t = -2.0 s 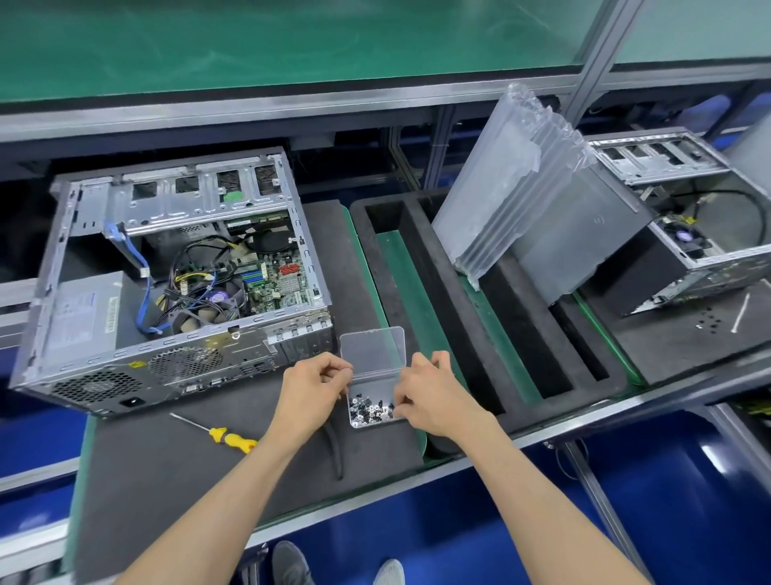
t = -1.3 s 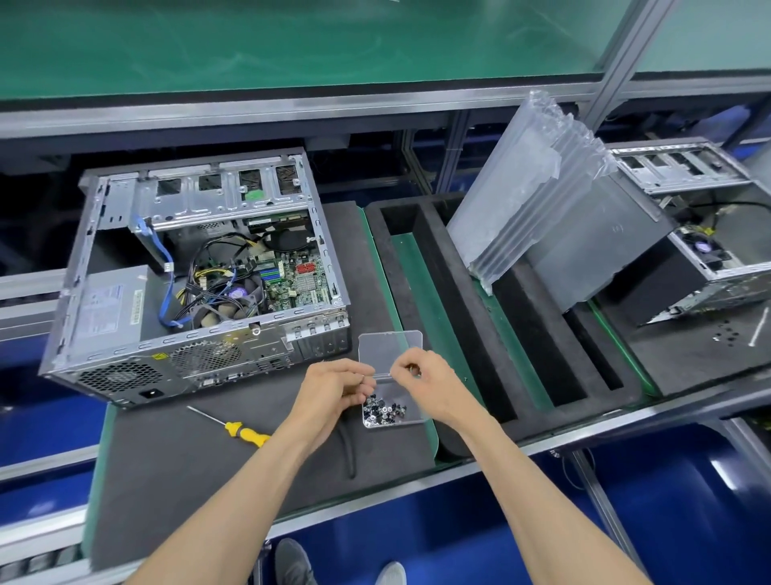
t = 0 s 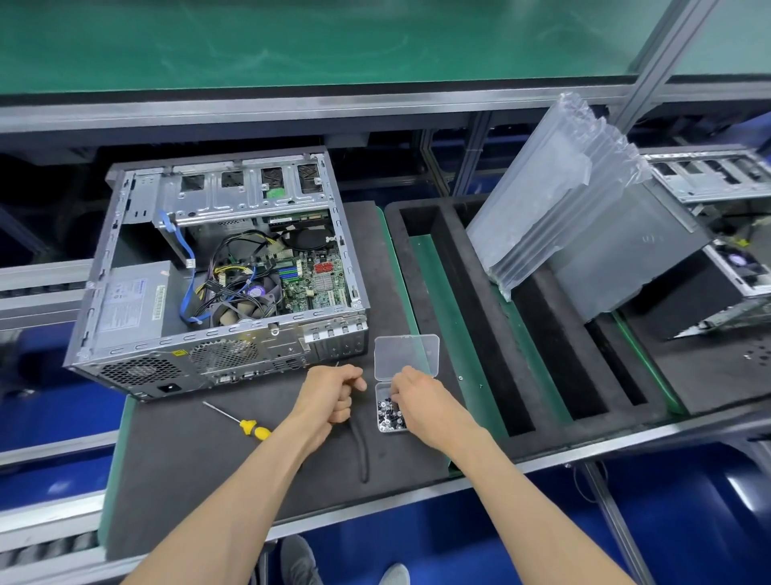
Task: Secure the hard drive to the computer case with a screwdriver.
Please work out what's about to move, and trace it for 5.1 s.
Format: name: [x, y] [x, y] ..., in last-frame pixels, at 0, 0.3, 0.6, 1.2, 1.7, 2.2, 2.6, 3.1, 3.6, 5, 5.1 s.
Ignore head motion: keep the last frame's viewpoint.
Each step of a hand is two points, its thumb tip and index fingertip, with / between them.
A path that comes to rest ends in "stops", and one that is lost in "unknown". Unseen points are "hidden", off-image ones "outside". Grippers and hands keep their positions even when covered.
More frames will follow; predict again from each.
yellow-handled screwdriver: [247, 426] [247, 426] [247, 426] [247, 426] [247, 426] [262, 430] [278, 407] [281, 384] [286, 347] [278, 220] [281, 219]
handful of small silver screws: hidden hidden hidden [331, 403] [311, 400] [207, 436] [183, 457] [262, 408] [278, 377] hidden hidden
left hand: [356, 371]/[358, 386] [369, 354]/[370, 384] [360, 383]/[377, 362] [353, 365]/[375, 378] [333, 359]/[355, 365] [218, 409]/[247, 373] [170, 405]/[195, 404] [223, 357]/[283, 340] [227, 327]/[291, 302] [229, 180]/[236, 176] [231, 180]/[238, 175]
right hand: [402, 389]/[397, 392] [388, 364]/[385, 371] [392, 398]/[394, 406] [385, 376]/[385, 380] [375, 363]/[369, 365] [252, 431]/[259, 404] [278, 422]/[274, 411] [251, 397]/[261, 394] [254, 361]/[279, 364] [268, 215]/[250, 213] [272, 213]/[255, 213]

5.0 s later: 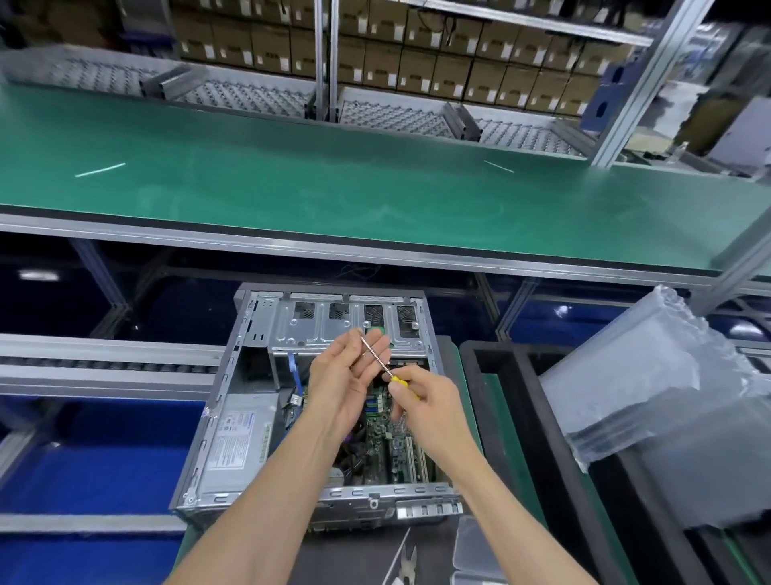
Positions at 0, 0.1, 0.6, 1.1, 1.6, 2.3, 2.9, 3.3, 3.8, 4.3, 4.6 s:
yellow-handled screwdriver: [393, 378] [395, 376] [398, 364] [407, 351] [414, 319] [414, 318] [409, 319] [404, 318] [400, 319] [397, 316] [392, 314]
small silver screw: [361, 338] [363, 337] [363, 337] [361, 326] [371, 317] [380, 324] [377, 327] [372, 327] stops
left hand: [359, 336]/[365, 333] [360, 335]/[366, 331] [359, 333]/[368, 333] [348, 326]/[363, 332] [377, 360]/[368, 361] [387, 364]/[380, 362] [382, 365]/[370, 359] stops
right hand: [392, 380]/[380, 380] [395, 378]/[383, 378] [401, 363]/[405, 369] [417, 353]/[418, 350] [421, 315]/[431, 311] [420, 310]/[428, 299] [413, 312]/[422, 301] [408, 310]/[417, 297] [400, 310]/[409, 296] [399, 304]/[407, 292] [389, 306]/[396, 290]

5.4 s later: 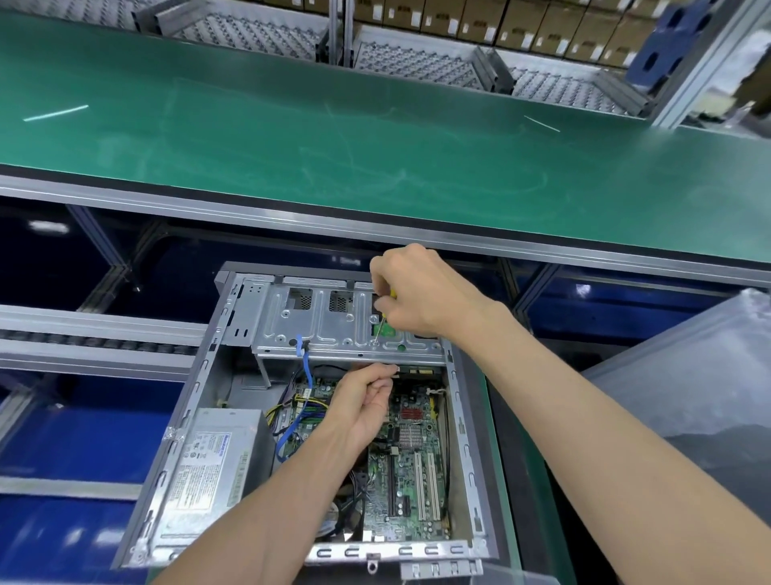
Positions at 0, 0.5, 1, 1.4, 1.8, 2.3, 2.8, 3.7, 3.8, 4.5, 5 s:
right hand: [387, 295]/[385, 293] [364, 297]/[377, 286] [379, 304]/[370, 288] [378, 293]/[378, 284] [372, 285]/[383, 282] [374, 301]/[370, 280] [385, 300]/[372, 280] [361, 284]/[383, 281] [367, 301]/[371, 278] [374, 294]/[378, 277] [391, 297]/[377, 279]

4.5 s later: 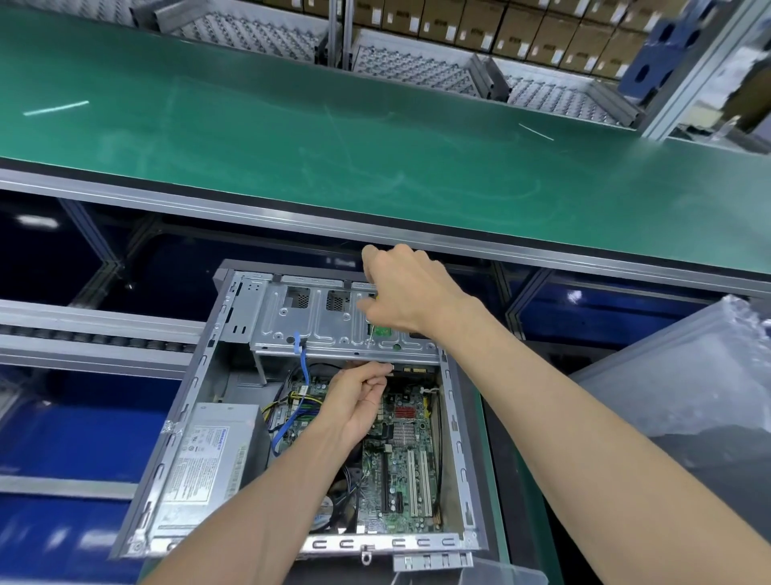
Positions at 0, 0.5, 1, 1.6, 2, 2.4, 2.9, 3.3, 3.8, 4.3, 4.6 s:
yellow-handled screwdriver: [373, 308] [380, 295] [375, 294] [378, 310] [420, 321] [413, 363] [411, 365] [431, 335] [426, 340] stops
handful of small silver screws: hidden hidden hidden hidden hidden [376, 384] [394, 380] [387, 394] hidden hidden hidden
small silver screw: hidden hidden hidden hidden hidden hidden [350, 336] [394, 279] [378, 295] [372, 309] [372, 312]
left hand: [390, 370]/[375, 365] [391, 370]/[376, 362] [393, 371]/[381, 362] [393, 374]/[382, 368] [345, 361]/[350, 374] [355, 337]/[398, 325] [381, 328]/[421, 324] [398, 338]/[423, 339] [375, 319]/[384, 313] [367, 307]/[377, 305] [366, 303]/[379, 309]
right hand: [371, 293]/[376, 277] [388, 297]/[375, 279] [371, 289]/[370, 278] [371, 290]/[386, 286] [432, 321]/[430, 323] [398, 373]/[404, 375] [397, 371]/[396, 368] [415, 345]/[422, 359] [421, 348]/[416, 342] [419, 355]/[414, 340] [424, 355]/[424, 330]

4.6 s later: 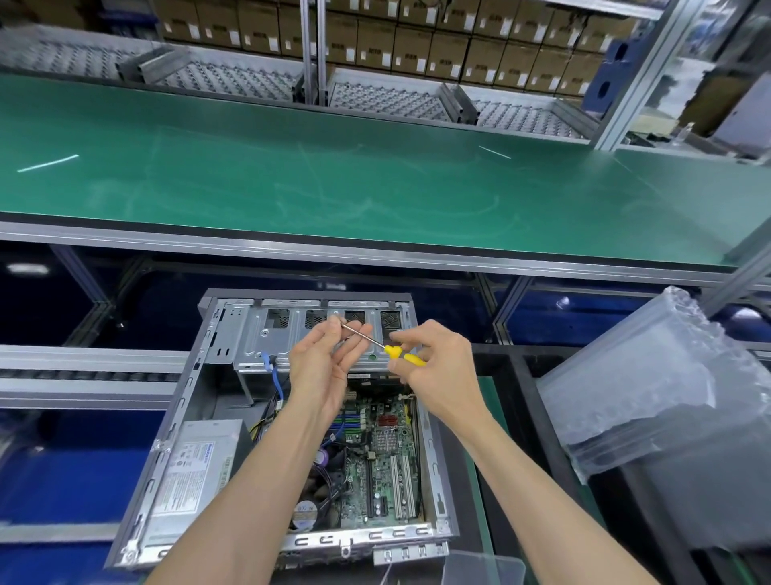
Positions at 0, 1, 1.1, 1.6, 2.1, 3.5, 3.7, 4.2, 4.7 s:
yellow-handled screwdriver: [393, 351] [432, 299] [429, 299] [421, 304] [412, 294] [403, 296] [401, 304] [403, 291] [402, 289]
small silver screw: [341, 324] [404, 318] [405, 317] [402, 327] [398, 329] hidden hidden hidden hidden
left hand: [336, 317]/[348, 321] [378, 368]/[365, 369] [379, 362]/[369, 364] [376, 363]/[369, 358] [377, 363]/[370, 358] [376, 367]/[362, 364] [378, 366]/[374, 362] [376, 366]/[371, 360] [388, 379]/[364, 384]
right hand: [390, 359]/[389, 337] [436, 286]/[440, 282] [435, 286]/[437, 283] [425, 293]/[424, 287] [403, 284]/[408, 281] [406, 292]/[399, 281] [391, 279]/[400, 273] [402, 287]/[399, 282] [408, 289]/[398, 278]

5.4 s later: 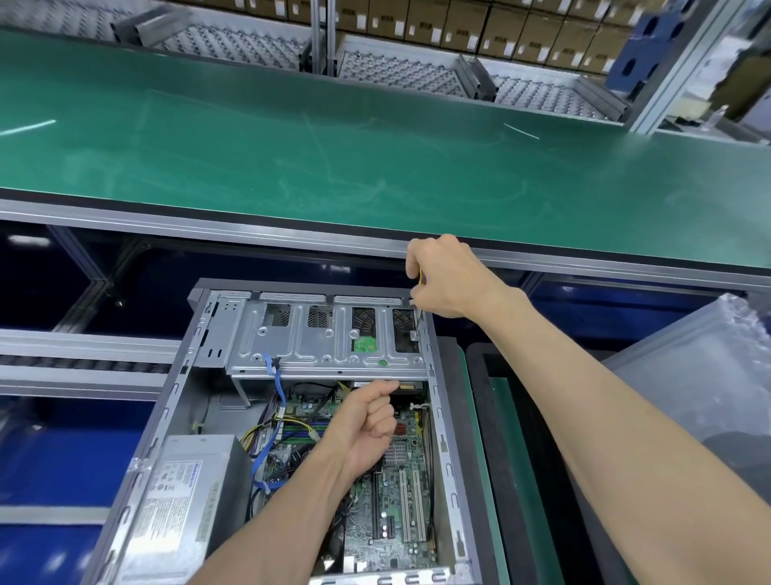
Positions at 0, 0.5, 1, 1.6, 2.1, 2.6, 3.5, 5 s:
yellow-handled screwdriver: [420, 292] [425, 301] [424, 293] [430, 301] [427, 292] [433, 300] [428, 290] [443, 294]
left hand: [399, 390]/[371, 394] [398, 389]/[373, 393] [399, 388]/[368, 395] [398, 389]/[370, 394] [398, 388]/[370, 395] [397, 389]/[369, 394] [398, 390]/[371, 393] [404, 393]/[393, 391]
right hand: [423, 288]/[413, 275] [414, 273]/[431, 268] [421, 290]/[422, 271] [419, 275]/[438, 268] [428, 291]/[420, 274] [425, 276]/[440, 273] [431, 292]/[422, 270] [433, 296]/[451, 293]

